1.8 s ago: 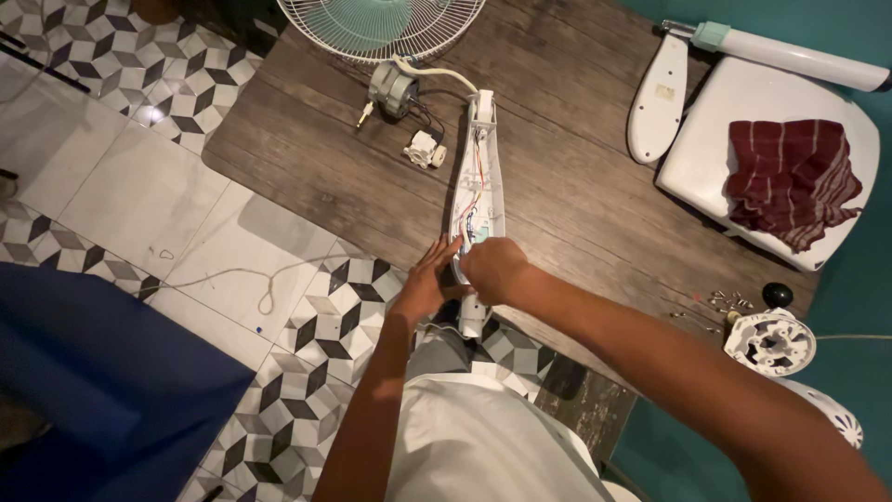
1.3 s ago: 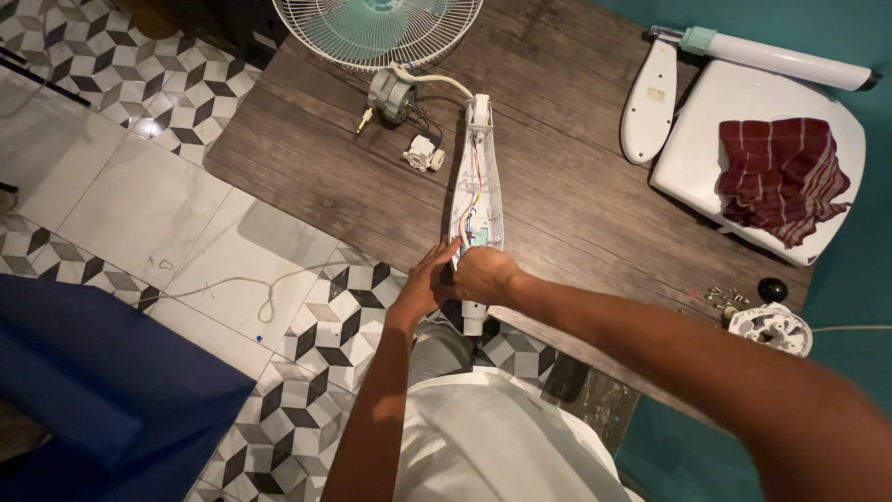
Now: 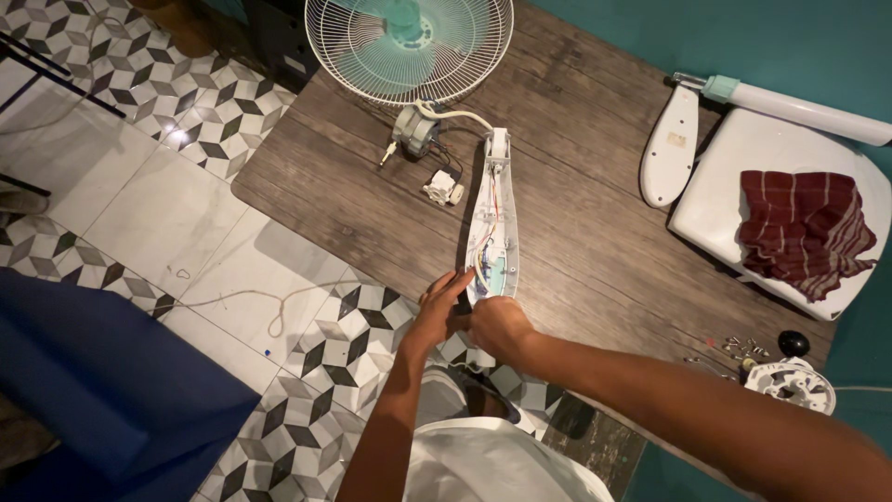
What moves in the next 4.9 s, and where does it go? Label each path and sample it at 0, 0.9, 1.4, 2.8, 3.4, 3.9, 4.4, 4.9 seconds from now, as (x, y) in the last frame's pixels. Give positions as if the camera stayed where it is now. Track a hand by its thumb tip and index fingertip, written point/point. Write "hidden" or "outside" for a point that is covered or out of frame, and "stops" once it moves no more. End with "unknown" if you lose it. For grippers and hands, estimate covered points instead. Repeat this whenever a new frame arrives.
left hand: (473, 321)/(471, 271) (480, 319)/(472, 272) (482, 320)/(472, 270) (477, 321)/(472, 275) (474, 321)/(471, 276) (482, 318)/(471, 275) (490, 312)/(495, 274) (499, 299)/(499, 276)
right hand: (490, 335)/(472, 324) (457, 323)/(493, 297) (489, 322)/(489, 308) (465, 326)/(478, 310) (458, 309)/(464, 304) (475, 310)/(484, 284) (496, 310)/(470, 296) (489, 301)/(509, 288)

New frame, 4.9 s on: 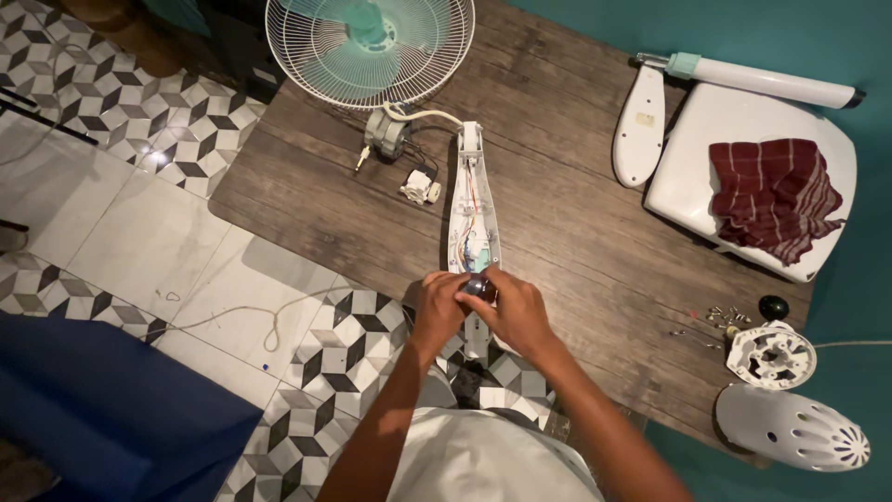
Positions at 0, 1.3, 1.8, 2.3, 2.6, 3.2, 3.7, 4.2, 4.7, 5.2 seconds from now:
open white fan column housing with wires: (472, 234) (466, 236) (461, 228) (462, 231) (463, 231) (463, 232) (480, 236) (476, 239) (481, 251) (474, 253)
small white gearbox: (420, 187) (420, 187) (426, 192) (405, 214) (400, 209) stops
left hand: (475, 296)/(473, 273) (426, 223)/(412, 213) (436, 196)/(413, 189) (415, 228)/(403, 209) (417, 230)/(412, 212) (468, 308)/(472, 275) (478, 308)/(477, 282) (474, 303)/(470, 284) (482, 315)/(476, 298) (474, 315)/(473, 297)
right hand: (462, 299)/(481, 284) (473, 292)/(470, 274) (479, 292)/(474, 276) (492, 281)/(493, 267) (484, 289)/(486, 274) (478, 307)/(472, 279) (474, 303)/(461, 286) (478, 302)/(460, 278) (478, 312)/(463, 287) (476, 315)/(458, 297)

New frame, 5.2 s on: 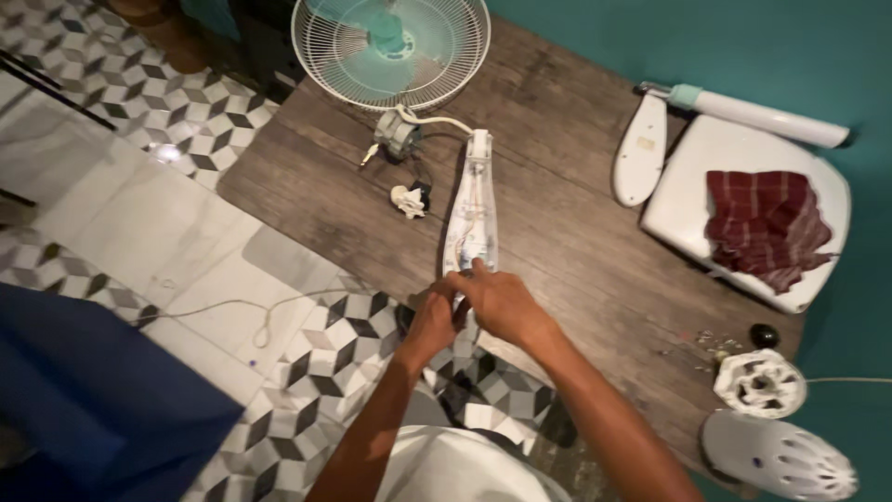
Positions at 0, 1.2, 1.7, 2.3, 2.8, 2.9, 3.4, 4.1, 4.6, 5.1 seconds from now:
green-handled screwdriver: hidden hidden hidden hidden (479, 229) (498, 216) (548, 256) (520, 258) stops
left hand: (466, 299)/(467, 281) (459, 282)/(447, 255) (458, 289)/(452, 269) (445, 269)/(439, 257) (440, 259)/(434, 250) (440, 259)/(435, 254) (455, 261)/(437, 242) (457, 272)/(450, 264) (453, 278)/(453, 270) (450, 284)/(454, 275)
right hand: (468, 297)/(452, 277) (455, 278)/(448, 261) (450, 282)/(459, 263) (437, 277)/(450, 262) (488, 227)/(492, 219) (533, 206)/(532, 203) (555, 287)/(566, 285) (464, 282)/(458, 288) (460, 280)/(456, 284) (458, 285)/(453, 274)

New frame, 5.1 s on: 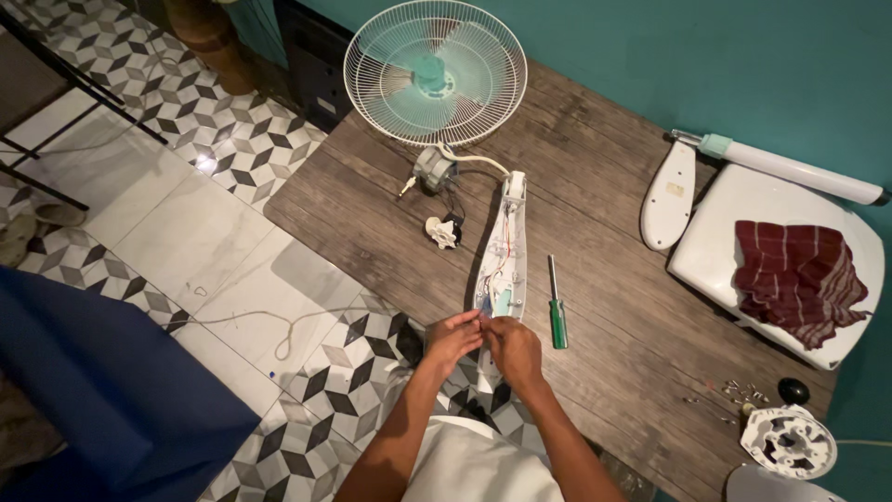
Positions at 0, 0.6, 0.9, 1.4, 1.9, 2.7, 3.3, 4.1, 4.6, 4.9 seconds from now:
left hand: (475, 324)/(479, 314) (476, 327)/(475, 321) (475, 323)/(475, 318) (473, 322)/(471, 318) (476, 325)/(475, 321) (478, 330)/(475, 326) (478, 329)/(462, 326) (481, 339)/(474, 330) (471, 345)/(467, 340) (496, 353)/(492, 349)
right hand: (486, 328)/(482, 317) (479, 330)/(482, 327) (481, 328)/(482, 324) (482, 329)/(485, 324) (485, 336)/(489, 328) (486, 335)/(487, 327) (481, 337)/(483, 332) (485, 338)/(487, 332) (520, 355)/(521, 357) (537, 377)/(535, 370)

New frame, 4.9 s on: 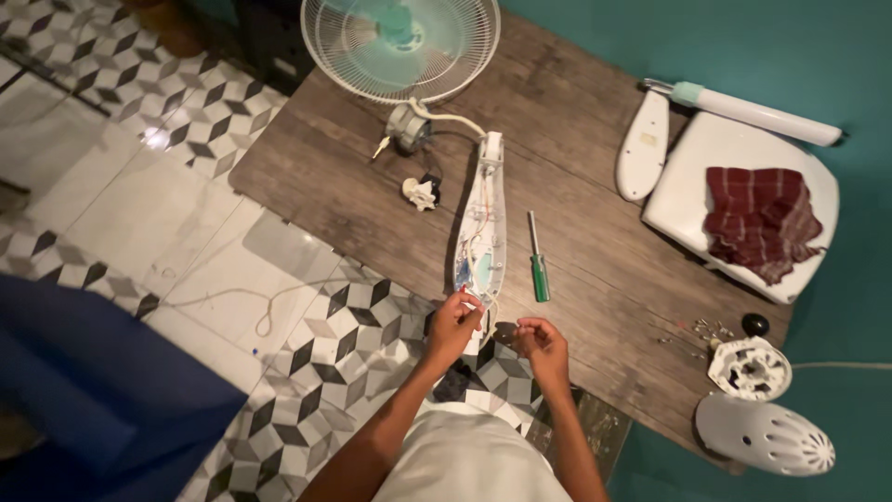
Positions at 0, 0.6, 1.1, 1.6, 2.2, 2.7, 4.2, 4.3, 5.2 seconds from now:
left hand: (481, 310)/(477, 307) (524, 372)/(524, 367) (568, 432)/(567, 423) (618, 460)/(614, 453) (640, 454)/(645, 443) (696, 403)/(691, 397) (718, 300)/(716, 298) (716, 300)/(714, 298) (750, 307)/(748, 307)
right hand: (522, 330)/(520, 324) (528, 383)/(527, 377) (575, 445)/(567, 429) (639, 489)/(636, 468) outside/(668, 488) (732, 473)/(717, 458) (830, 362)/(815, 350) (833, 364)/(816, 350) (836, 367)/(824, 353)

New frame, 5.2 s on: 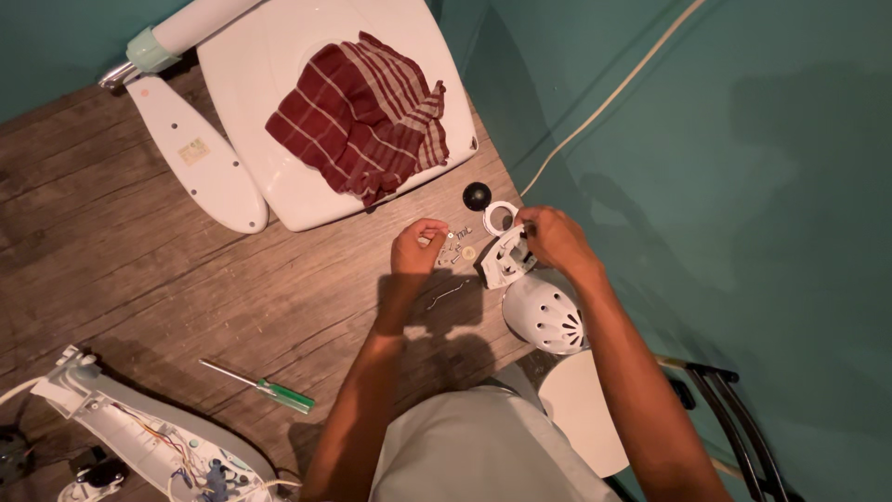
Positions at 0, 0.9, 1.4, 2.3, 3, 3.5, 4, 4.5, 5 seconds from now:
left hand: (443, 231)/(443, 228) (446, 243)/(446, 232) (441, 237)/(443, 231) (439, 238)/(443, 229) (423, 226)/(427, 225) (456, 265)/(457, 260) (419, 384)/(427, 372) outside outside
right hand: (533, 235)/(519, 227) (530, 230)/(509, 220) (528, 232)/(507, 220) (522, 231)/(504, 222) (515, 253)/(512, 225) (536, 287)/(536, 245) (579, 380)/(567, 343) (471, 425)/(455, 409) outside

